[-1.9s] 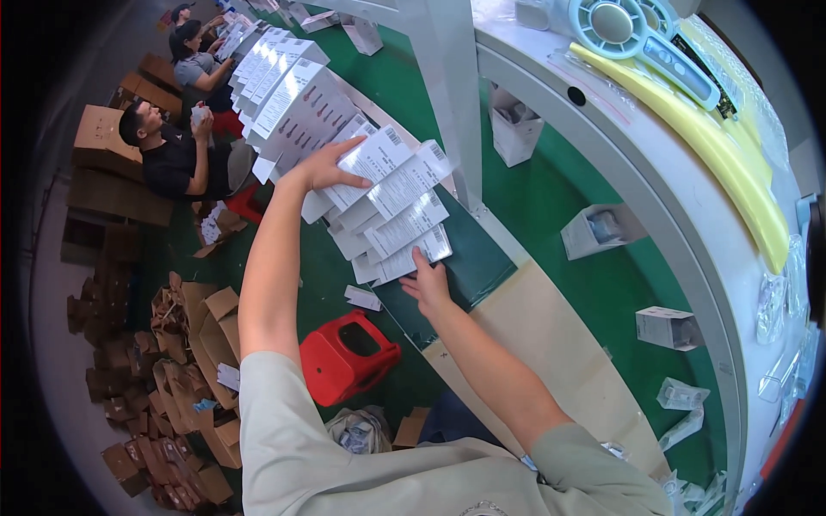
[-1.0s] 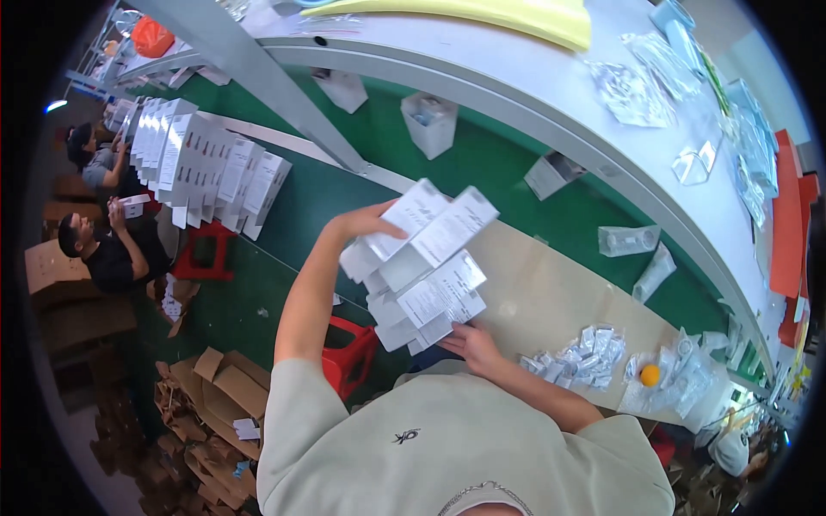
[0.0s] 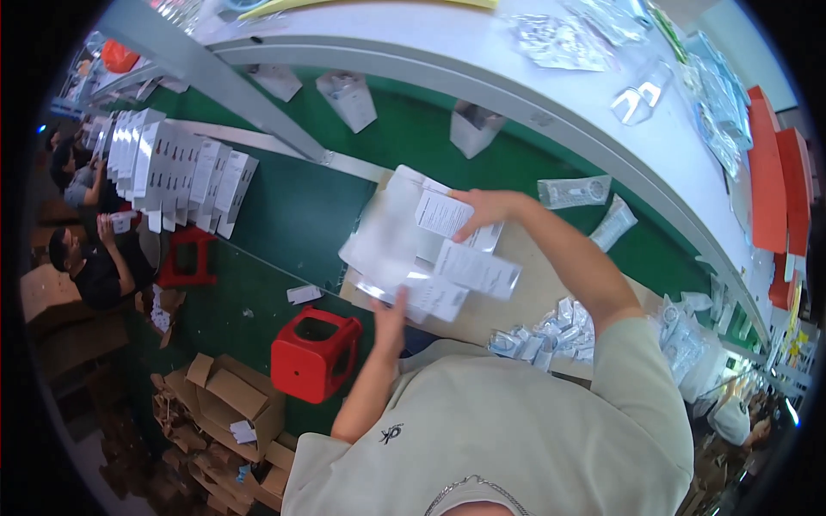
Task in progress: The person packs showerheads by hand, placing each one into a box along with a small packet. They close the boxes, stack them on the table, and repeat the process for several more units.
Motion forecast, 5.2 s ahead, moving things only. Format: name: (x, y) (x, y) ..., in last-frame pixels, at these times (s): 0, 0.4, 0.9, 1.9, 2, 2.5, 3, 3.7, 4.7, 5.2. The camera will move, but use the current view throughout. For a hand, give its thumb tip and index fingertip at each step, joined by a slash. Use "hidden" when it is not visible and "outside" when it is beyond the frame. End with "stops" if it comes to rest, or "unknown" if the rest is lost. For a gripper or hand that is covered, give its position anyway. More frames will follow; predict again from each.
white product box: hidden (483, 269) (514, 233) (558, 316) (535, 302) (523, 296) (538, 292) hidden (576, 185) (576, 185)
white product box: hidden hidden hidden hidden hidden hidden hidden (416, 303) (458, 324) (467, 289)
bubble-wrapped showerhead: (613, 224) (613, 224) (574, 227) (571, 303) (549, 266) (536, 258) hidden hidden hidden hidden
bubble-wrapped showerhead: (574, 192) (574, 192) (574, 192) (574, 192) (574, 192) (574, 192) (574, 192) hidden (531, 272) (556, 306)
small plastic packet: hidden hidden hidden hidden hidden (519, 313) (535, 281) hidden hidden hidden
left hand: (402, 288)/(385, 279) (373, 231)/(357, 218) (485, 265)/(438, 206) (494, 335)/(498, 260) (484, 319)/(477, 245) (486, 310)/(470, 247) (495, 317)/(494, 247) (433, 151)/(435, 136) (434, 349)/(408, 308) (437, 303)/(430, 256)
right hand: (458, 244)/(445, 212) (466, 293)/(501, 272) (574, 204)/(599, 220) (559, 300)/(549, 283) (563, 305)/(559, 288) (523, 322)/(530, 313) (538, 288)/(534, 274) (548, 199)/(556, 188) (520, 309)/(526, 275) (537, 338)/(562, 314)

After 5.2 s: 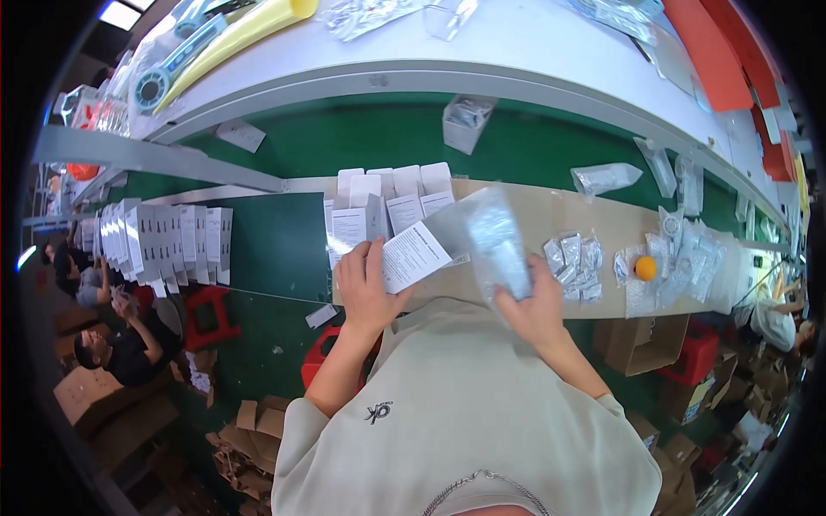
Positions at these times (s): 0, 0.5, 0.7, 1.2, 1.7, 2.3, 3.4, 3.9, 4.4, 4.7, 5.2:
white product box: (413, 255) (452, 261) (457, 260) (455, 246) (459, 236) (454, 219) (444, 100) stops
white product box: (438, 204) (438, 204) (438, 204) (438, 204) (438, 204) (438, 204) (470, 241) (480, 250) (483, 261) stops
bubble-wrapped showerhead: (497, 245) (507, 240) (491, 245) (485, 229) (483, 219) (479, 208) hidden hidden hidden hidden hidden
bubble-wrapped showerhead: (605, 178) (605, 178) (605, 178) (605, 178) (605, 178) (605, 178) (501, 160) (513, 194) (500, 207) (510, 201) (507, 211)
small plastic packet: hidden (581, 247) (581, 247) (558, 224) (489, 211) (491, 199) hidden hidden hidden hidden hidden
left hand: (406, 279)/(378, 237) (437, 283)/(426, 241) (441, 285)/(421, 243) (440, 276)/(416, 237) (445, 264)/(430, 226) (447, 256)/(426, 218) (478, 283)/(476, 243) (483, 286)/(491, 249) (480, 290)/(493, 256) stops
right hand: (510, 285)/(530, 254) (499, 246)/(511, 227) (521, 250)/(527, 242) (554, 226)/(559, 229) (488, 218)/(488, 209) (496, 207)/(499, 197) (498, 169)/(490, 147) (510, 183)/(539, 171) (495, 193)/(512, 181) (509, 192)/(527, 193) (506, 201)/(523, 199)

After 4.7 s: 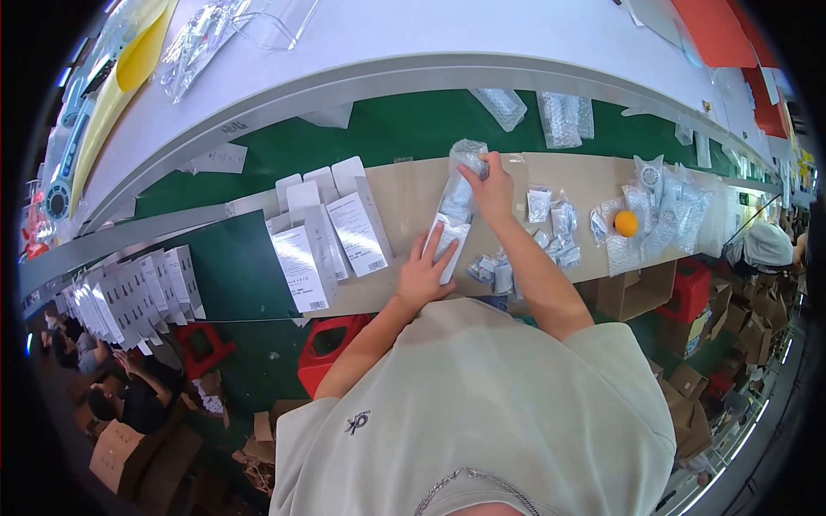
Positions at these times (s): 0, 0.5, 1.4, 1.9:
bubble-wrapped showerhead: (462, 179) (462, 190) (458, 210) hidden
small plastic packet: (538, 204) (538, 204) (530, 212) (448, 214)
right hand: (461, 168)/(481, 164) (460, 177)/(479, 170) (529, 200)/(532, 188) (445, 218)/(448, 211)

